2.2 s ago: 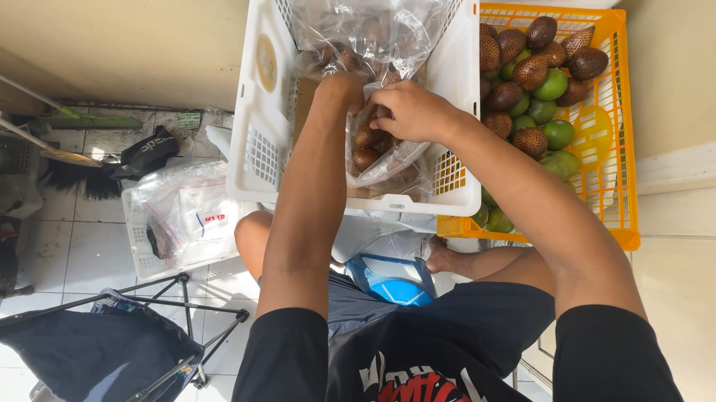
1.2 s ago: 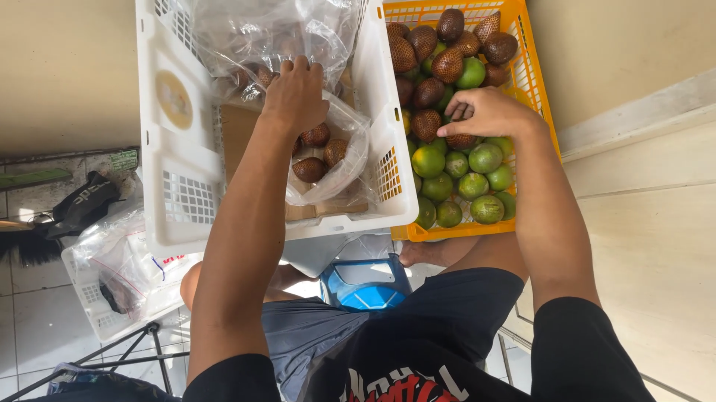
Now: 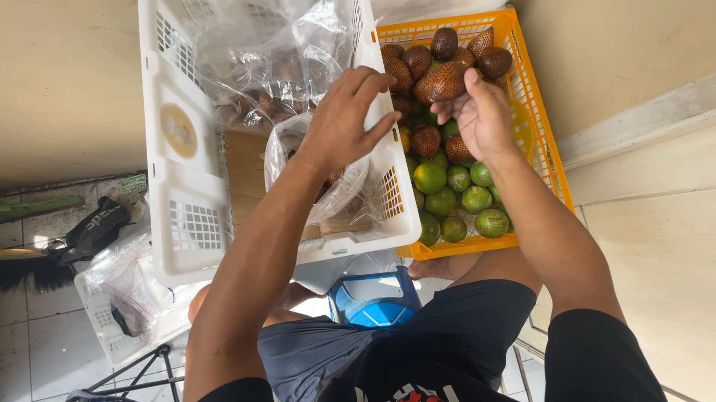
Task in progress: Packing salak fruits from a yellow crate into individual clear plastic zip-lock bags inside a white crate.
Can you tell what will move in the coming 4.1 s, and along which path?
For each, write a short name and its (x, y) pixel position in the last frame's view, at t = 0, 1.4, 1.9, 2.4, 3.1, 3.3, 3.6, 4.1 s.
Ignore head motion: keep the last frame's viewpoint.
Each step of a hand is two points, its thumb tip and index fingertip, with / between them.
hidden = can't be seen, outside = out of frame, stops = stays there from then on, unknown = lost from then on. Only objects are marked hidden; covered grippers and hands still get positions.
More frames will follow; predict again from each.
clear zip-lock bag of salak with red seal line: (317, 170) (317, 170) (317, 170) (314, 182) (314, 201) (309, 202) (273, 185) (281, 174)
dark brown salak fruit: (428, 89) (356, 103) hidden hidden hidden hidden hidden hidden
left hand: (400, 111)/(391, 87) (361, 115)/(360, 94) (296, 159)/(305, 157) (295, 127)/(306, 130) (316, 141)/(296, 134) (297, 130)/(302, 115) (231, 106)/(243, 79) (254, 102)/(248, 117)
right hand: (469, 73)/(443, 89) (458, 82)/(419, 124) (468, 71)/(433, 109) (439, 90)/(429, 111) (352, 147)/(343, 119) (323, 142)/(309, 106) (307, 130)/(313, 129) (323, 119)/(311, 108)

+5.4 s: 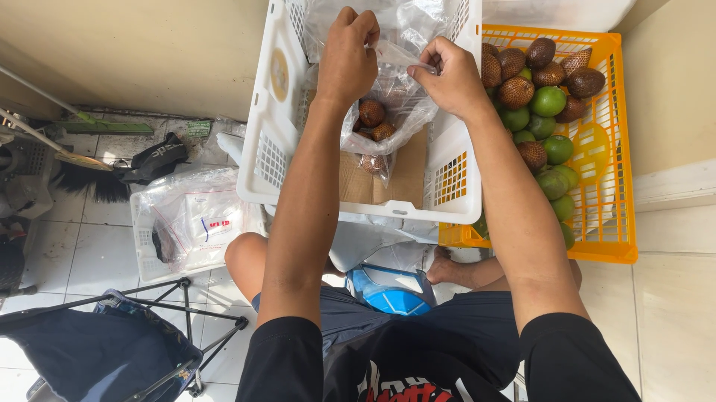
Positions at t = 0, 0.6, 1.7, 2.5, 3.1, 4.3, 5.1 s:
clear zip-lock bag of salak with red seal line: (380, 109) (385, 105) (387, 107) (367, 105) (372, 109) (357, 115) (357, 118)
left hand: (356, 54)/(369, 44) (388, 58)/(388, 39) (321, 104)/(328, 97) (298, 85)/(289, 63) (305, 72)/(278, 83) (260, 85)/(268, 84) (257, 92)/(266, 83)
right hand: (410, 70)/(424, 68) (434, 57)/(420, 44) (417, 42)/(442, 68) (408, 80)/(410, 69) (423, 59)/(427, 53) (437, 63)/(429, 51) (427, 68)/(427, 42)

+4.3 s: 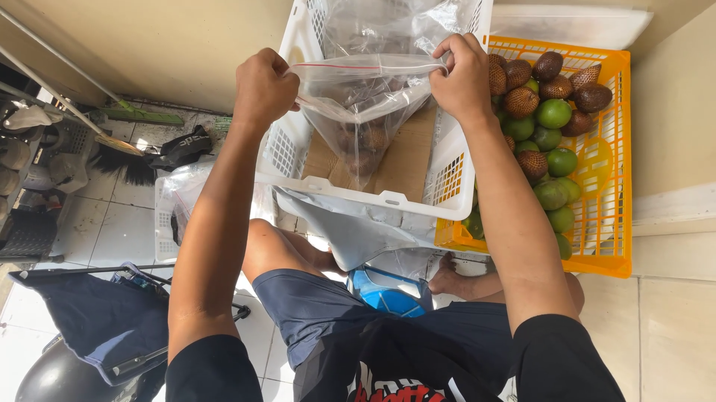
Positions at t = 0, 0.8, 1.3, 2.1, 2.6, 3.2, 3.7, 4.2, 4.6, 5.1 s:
clear zip-lock bag of salak with red seal line: (361, 109) (361, 110) (363, 112) (374, 106) (379, 93) (382, 92) (383, 91) (383, 94) (378, 92) (386, 95)
left hand: (279, 79)/(286, 79) (275, 84)/(284, 77) (276, 62)/(273, 55) (289, 63)/(290, 59) (344, 34)/(320, 26) (345, 145)/(345, 146) (378, 136)/(374, 121) (386, 140)/(373, 137) (383, 132)/(370, 143) (344, 138)/(332, 147)
right hand: (446, 71)/(438, 60) (434, 75)/(436, 50) (447, 74)/(437, 61) (465, 53)/(455, 47) (452, 56)/(443, 34) (464, 43)/(457, 32) (466, 42)/(458, 34) (468, 42)/(457, 36) (460, 46)/(451, 36) (444, 67)/(464, 75)

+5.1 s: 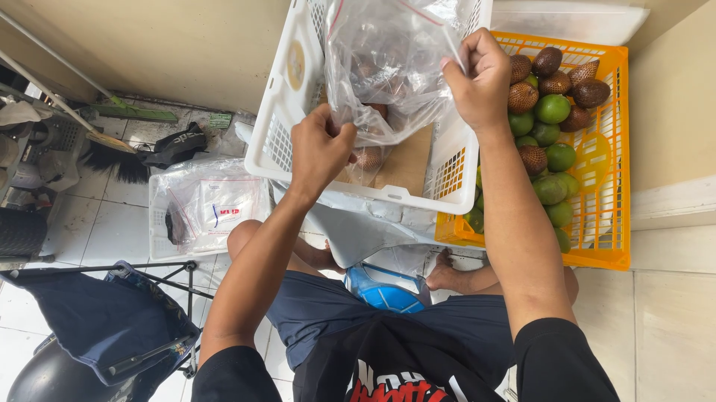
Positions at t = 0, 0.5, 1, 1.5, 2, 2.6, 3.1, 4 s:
clear zip-lock bag of salak with red seal line: (386, 87) (387, 83) (373, 95) (363, 102) (359, 99) (384, 92) (380, 100) (387, 95)
left hand: (344, 130)/(332, 140) (322, 108)/(314, 85) (283, 107)/(277, 85) (254, 102)/(261, 89) (246, 68)/(262, 41) (245, 21)/outside (245, 35)/(262, 22) (248, 21)/(263, 25)
right hand: (445, 59)/(464, 67) (470, 34)/(492, 71) (460, 59)/(461, 14) (461, 49)/(456, 50) (488, 32)/(479, 51) (561, 39)/(546, 48) (493, 53)/(496, 41) (553, 22)/(549, 35)

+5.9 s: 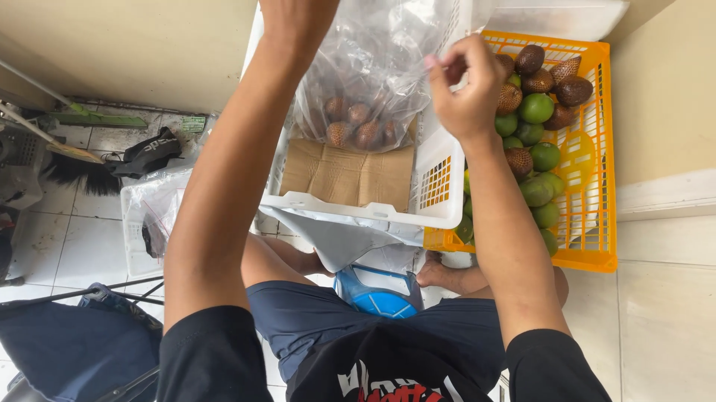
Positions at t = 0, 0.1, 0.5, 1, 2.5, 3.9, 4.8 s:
clear zip-lock bag of salak with red seal line: hidden (384, 73) (359, 72) (350, 77) (355, 75) (351, 63) (349, 61)
right hand: (429, 58)/(445, 68) (393, 98)/(400, 100) (372, 156)/(369, 129) (382, 149)/(370, 123) (343, 76)/(332, 35) (404, 47)/(423, 13) (430, 5)/outside

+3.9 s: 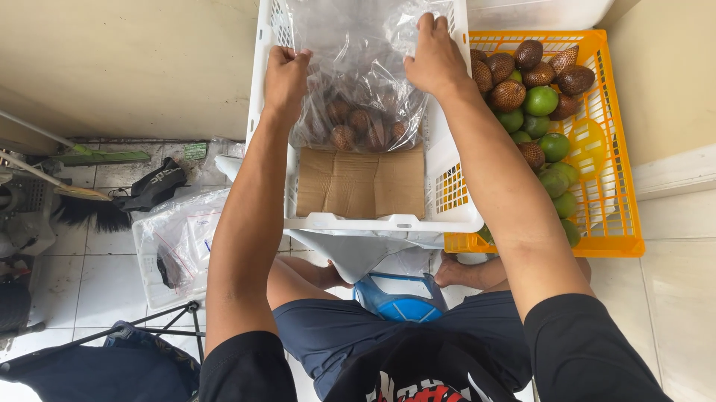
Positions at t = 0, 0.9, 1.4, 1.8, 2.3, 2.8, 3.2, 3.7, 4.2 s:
left hand: (302, 52)/(294, 60) (283, 39)/(283, 39) (289, 30)/(274, 29) (276, 15)/(257, 3) (253, 8)/(255, 28) (292, 32)/(287, 53) (304, 35)/(277, 32) (298, 63)/(300, 79) (298, 59)/(281, 57)
right hand: (408, 56)/(423, 22) (430, 14)/(442, 7) (438, 3)/outside (422, 9)/outside outside/(450, 4) outside/(456, 1) outside/(453, 13) (413, 23)/outside (405, 60)/(431, 40)

